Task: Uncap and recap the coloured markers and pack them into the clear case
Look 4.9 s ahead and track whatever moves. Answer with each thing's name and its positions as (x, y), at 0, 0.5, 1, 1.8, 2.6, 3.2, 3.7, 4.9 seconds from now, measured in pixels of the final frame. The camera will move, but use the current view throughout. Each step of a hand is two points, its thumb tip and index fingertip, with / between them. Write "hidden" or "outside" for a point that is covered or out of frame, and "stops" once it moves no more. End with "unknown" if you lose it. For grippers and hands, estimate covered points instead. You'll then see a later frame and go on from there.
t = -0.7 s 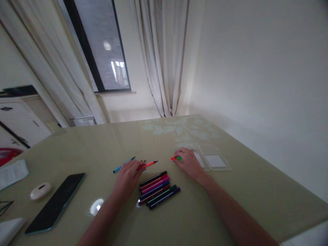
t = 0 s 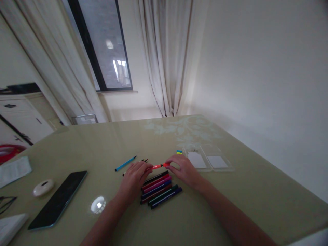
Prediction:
orange marker: (153, 167) (155, 169) (154, 175) (151, 174) stops
light green marker: hidden hidden hidden (145, 167) (155, 172) stops
magenta marker: (136, 167) (136, 167) (136, 167) (136, 167) (136, 167) (141, 163) (144, 164) (156, 179)
orange marker cap: (167, 165) (164, 168) (161, 172) hidden hidden hidden hidden hidden
light green marker cap: (180, 158) (180, 158) (180, 158) (172, 160) (161, 170) (164, 173) hidden hidden
magenta marker cap: (180, 156) (180, 156) (180, 156) (180, 156) (180, 156) (179, 155) (173, 158) hidden
left hand: (151, 170)/(152, 169) (153, 170)/(157, 171) (151, 174)/(151, 177) (145, 168)/(146, 168) (155, 172)/(155, 174) (146, 168)/(147, 168) (142, 165)/(143, 166) (153, 173)/(153, 174)
right hand: (164, 166)/(165, 166) (164, 168)/(164, 168) (182, 149)/(179, 150) (171, 160)/(171, 160) (162, 169)/(162, 170) (181, 155)/(180, 156) (172, 159)/(172, 159) (180, 154)/(176, 151)

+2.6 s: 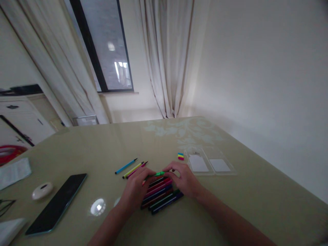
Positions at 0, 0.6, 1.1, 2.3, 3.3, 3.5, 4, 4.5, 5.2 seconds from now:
magenta marker: (137, 169) (141, 166) (144, 167) (156, 182) stops
yellow marker: (133, 169) (133, 169) (133, 169) (133, 169) (153, 169) (155, 172) (158, 175) (143, 166) (143, 166)
light blue marker: (126, 166) (126, 166) (126, 166) (126, 166) (126, 166) (126, 166) (126, 166) (127, 166) (152, 169)
magenta marker cap: (181, 159) (180, 158) (174, 160) hidden hidden hidden hidden hidden hidden
yellow marker cap: (181, 156) (181, 156) hidden (179, 156) (165, 165) (163, 169) (162, 173) (156, 164) hidden
light blue marker cap: (180, 154) (180, 154) (180, 154) (180, 154) (180, 154) (180, 154) (180, 154) (179, 155) (167, 163)
left hand: (155, 175)/(156, 177) (147, 170)/(148, 171) (142, 168)/(144, 169) (153, 176)/(154, 178) (150, 171)/(152, 172) (152, 172)/(154, 173) (155, 175)/(157, 176) (133, 165)/(135, 163) (149, 169)/(150, 169)
right hand: (163, 172)/(163, 173) (181, 157)/(181, 158) (173, 161)/(172, 161) (181, 156)/(177, 154) (166, 165)/(165, 166) (165, 167)/(164, 167) (164, 169)/(164, 172) (182, 159)/(179, 156) (167, 164)/(165, 163)

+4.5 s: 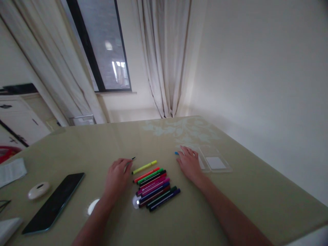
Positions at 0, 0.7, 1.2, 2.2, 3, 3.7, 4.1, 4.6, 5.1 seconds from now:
clear plastic marker case: (206, 160) (206, 160) (206, 160) (207, 160) (187, 167) (184, 174) stops
light green marker: (150, 176) (150, 176) (150, 176) (146, 179) (141, 159) (139, 161) stops
light blue marker: (125, 165) (150, 167) (154, 171) (131, 161) stops
purple marker: (165, 200) (165, 200) (165, 200) (167, 199) (143, 175) (152, 172) (166, 169) (166, 173) (164, 174)
dark green marker: (161, 197) (161, 197) (161, 197) (166, 193) (142, 173) (141, 176) stops
red marker: (153, 180) (153, 180) (153, 180) hidden (143, 163) stops
light blue marker cap: (177, 154) (165, 162) (162, 168) (151, 164) hidden hidden hidden hidden hidden
left hand: (131, 164)/(133, 163) (147, 168)/(148, 168) (150, 170)/(153, 170) (174, 202)/(171, 175) (148, 174)/(146, 163) (155, 171)/(153, 174) (165, 187)/(165, 176) (164, 192)/(166, 181) (164, 192)/(167, 183)
right hand: (180, 158)/(177, 154) (165, 162)/(164, 162) (164, 167)/(162, 167) (191, 150)/(191, 147) (183, 159)/(183, 157) (165, 162)/(164, 164) (170, 153)/(170, 156) (166, 161)/(167, 158) (164, 166)/(164, 162)

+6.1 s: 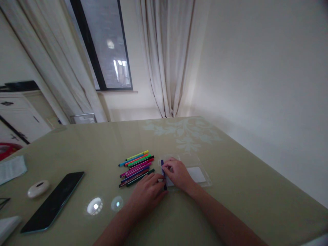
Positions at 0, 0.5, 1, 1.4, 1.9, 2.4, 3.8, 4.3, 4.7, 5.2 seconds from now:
dark green marker: (140, 178) (145, 176) (154, 171) (165, 166) (168, 170) (168, 173) stops
reddish-brown marker: (134, 178) (134, 178) (134, 178) (134, 178) (134, 178) (134, 178) (153, 175) (161, 171) (176, 170) (172, 173)
left hand: (164, 189)/(167, 185) (148, 176)/(148, 174) (156, 172)/(156, 172) (163, 179)/(163, 173) (162, 182)/(166, 176) (163, 191)/(169, 180) (156, 177)/(156, 177) (159, 178)/(160, 174) (165, 194)/(173, 183) (163, 191)/(173, 183)
right hand: (164, 167)/(162, 170) (165, 164)/(163, 164) (158, 168)/(157, 165) (168, 155)/(170, 155) (168, 156)/(168, 154) (166, 165)/(165, 158) (158, 172)/(156, 171) (170, 156)/(171, 154) (172, 155)/(170, 152) (168, 160)/(167, 158)

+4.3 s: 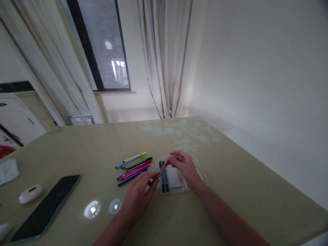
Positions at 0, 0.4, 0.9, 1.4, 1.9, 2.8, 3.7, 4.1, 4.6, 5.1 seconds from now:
reddish-brown marker: (159, 173) (174, 172) (170, 175) (169, 175) (168, 176) stops
dark blue marker: (132, 178) (132, 178) (132, 178) (132, 178) (132, 178) (132, 178) (142, 184) (142, 181) (155, 174) (162, 169)
left hand: (157, 180)/(158, 176) (164, 196)/(172, 185) (161, 193)/(172, 185) (161, 193)/(173, 185) (161, 193)/(173, 185) (160, 188)/(166, 179) (144, 175)/(144, 177) (141, 180)/(139, 181) (152, 173)/(153, 179) (158, 178)/(160, 175)
right hand: (168, 157)/(170, 155) (171, 156)/(168, 153) (167, 161)/(166, 159) (166, 163)/(165, 160) (168, 167)/(164, 166) (168, 168)/(165, 166) (167, 167)/(164, 166) (167, 167)/(163, 165) (162, 166)/(160, 166) (168, 156)/(168, 158)

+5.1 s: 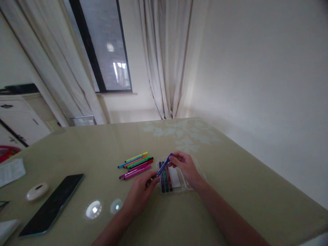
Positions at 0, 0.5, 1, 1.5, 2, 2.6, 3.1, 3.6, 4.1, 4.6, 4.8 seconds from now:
magenta marker: (133, 172) (133, 172) (133, 172) (133, 172) (133, 172) (133, 172) (133, 172) (133, 172) (141, 169) (145, 169) (158, 174)
dark blue marker: (162, 168) (172, 174) (170, 176) stops
pink marker: (137, 173) (137, 173) (137, 173) (143, 171) (153, 170) (164, 169) (175, 174) (171, 178) stops
left hand: (159, 178)/(161, 175) (164, 194)/(169, 179) (162, 193)/(172, 184) (141, 171)/(141, 172) (151, 170)/(152, 170) (159, 177)/(162, 173) (166, 194)/(172, 181) (161, 193)/(174, 183) (138, 172)/(139, 172) (144, 172)/(146, 172) (156, 176)/(158, 176)
right hand: (169, 156)/(169, 158) (168, 160)/(169, 161) (168, 168)/(167, 170) (168, 166)/(167, 168) (160, 168)/(158, 165) (165, 161)/(166, 160) (173, 156)/(173, 157) (170, 168)/(167, 167) (170, 168)/(167, 165) (165, 165)/(163, 164) (161, 166)/(159, 166)

